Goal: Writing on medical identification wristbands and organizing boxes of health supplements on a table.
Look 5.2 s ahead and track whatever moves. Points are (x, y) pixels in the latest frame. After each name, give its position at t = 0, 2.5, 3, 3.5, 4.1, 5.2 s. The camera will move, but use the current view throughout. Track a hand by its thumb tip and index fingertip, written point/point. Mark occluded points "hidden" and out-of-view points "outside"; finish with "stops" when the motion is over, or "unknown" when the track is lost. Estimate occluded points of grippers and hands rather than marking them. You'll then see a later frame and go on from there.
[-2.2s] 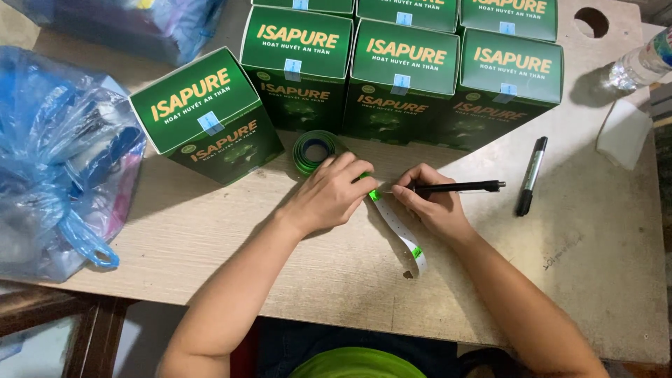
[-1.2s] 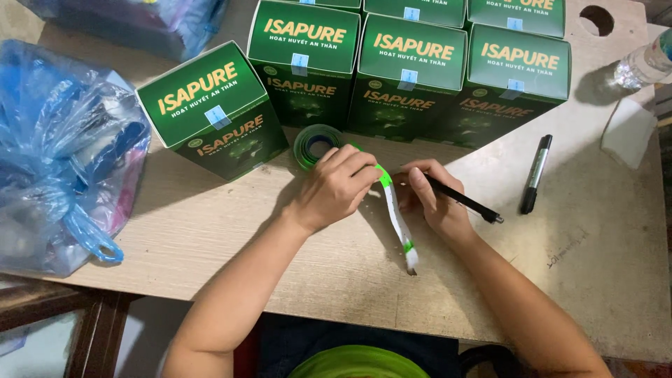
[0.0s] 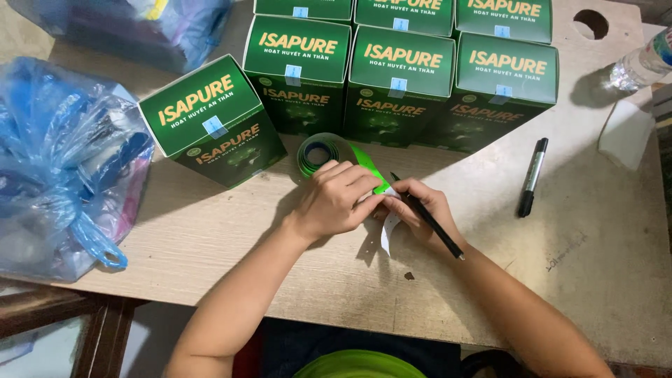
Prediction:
black ballpoint pen: (428, 217) (425, 227) (423, 227) (422, 220) (426, 221) (448, 233)
roll of green label tape: (321, 156) (326, 157) (326, 157) (325, 160) (335, 157) (321, 159)
right hand: (387, 200)/(385, 198) (386, 207)/(384, 200) (386, 206)/(384, 201) (385, 202)/(384, 188) (394, 199)/(395, 176) (404, 219)/(393, 201)

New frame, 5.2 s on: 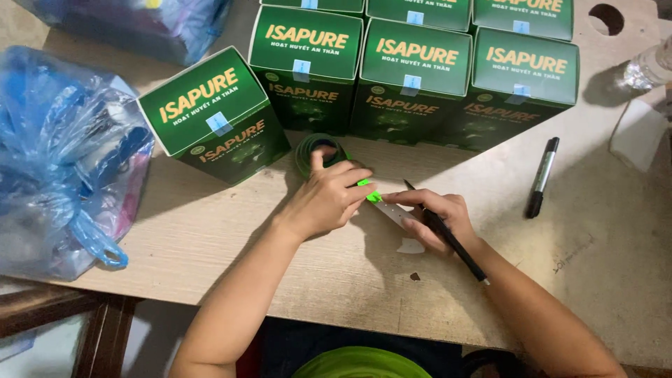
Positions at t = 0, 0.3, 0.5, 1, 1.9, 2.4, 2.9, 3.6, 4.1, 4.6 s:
black ballpoint pen: (448, 235) (455, 230) (450, 231) (436, 231) (471, 218) (461, 207) (450, 199) (447, 202) (444, 213) (447, 199)
left hand: (362, 203)/(372, 190) (363, 203)/(374, 190) (363, 204)/(377, 188) (373, 240)/(372, 208) (376, 247)/(380, 211) (369, 248)/(381, 215) (364, 249)/(373, 220) (362, 249)/(368, 220) (361, 249)/(360, 227) (360, 250)/(364, 222)
right hand: (403, 219)/(393, 200) (410, 237)/(395, 219) (405, 233)/(391, 214) (403, 215)/(391, 197) (428, 185)/(418, 172) (413, 197)/(414, 192) (393, 198)/(398, 199) (392, 203)/(395, 203) (389, 206)/(391, 202) (394, 198)/(396, 200)

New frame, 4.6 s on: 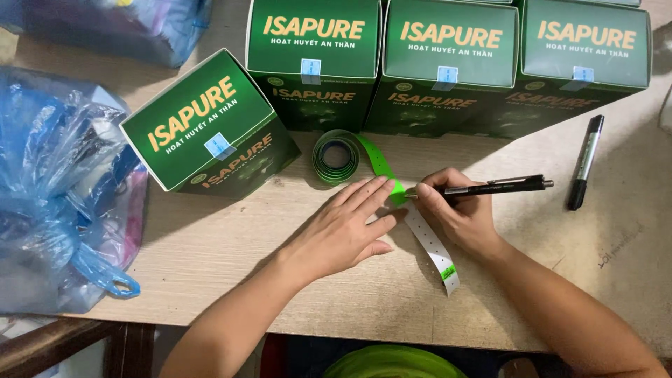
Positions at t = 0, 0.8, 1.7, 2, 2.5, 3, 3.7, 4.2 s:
black ballpoint pen: (483, 189) (475, 196) (471, 194) (470, 193) (470, 193) (478, 191) (472, 199) (470, 198)
right hand: (421, 191)/(423, 192) (412, 196)/(418, 194) (409, 197)/(415, 194) (409, 196)/(415, 194) (408, 194)/(415, 192) (414, 189)/(421, 189) (410, 199)/(417, 196) (409, 198)/(416, 196)

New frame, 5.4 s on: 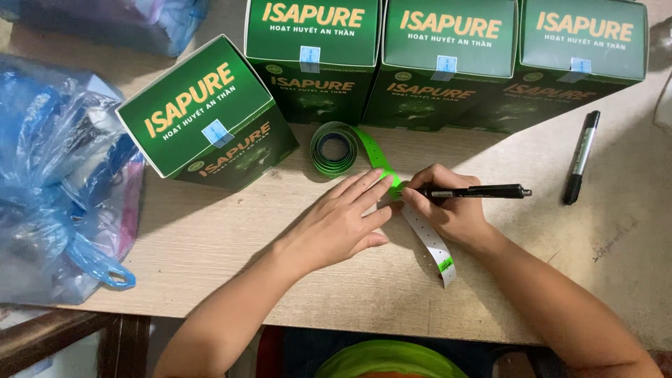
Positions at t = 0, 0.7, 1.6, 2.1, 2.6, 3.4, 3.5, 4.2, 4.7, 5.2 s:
black ballpoint pen: (468, 192) (470, 191) (472, 188) (473, 188) (476, 188) (480, 201) stops
right hand: (407, 192)/(414, 189) (408, 190)/(416, 188) (410, 187)/(419, 185) (411, 187)/(419, 185) (413, 186)/(421, 184) (414, 199)/(423, 197) stops

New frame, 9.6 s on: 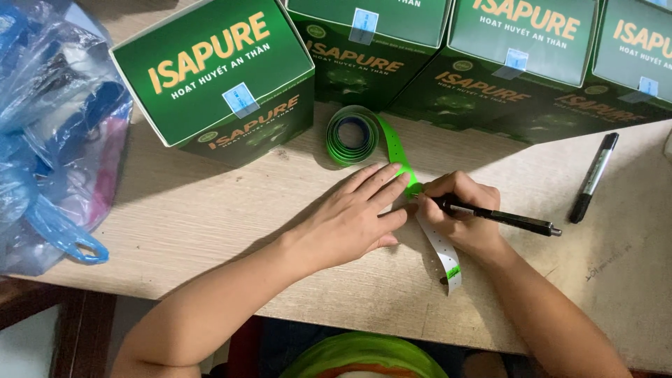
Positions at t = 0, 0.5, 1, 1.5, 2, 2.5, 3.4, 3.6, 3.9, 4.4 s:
right hand: (423, 199)/(433, 195) (423, 198)/(433, 196) (424, 200)/(434, 197) (424, 197)/(435, 194) (428, 195)/(436, 194) (429, 195)/(437, 194) (434, 191)/(442, 192) stops

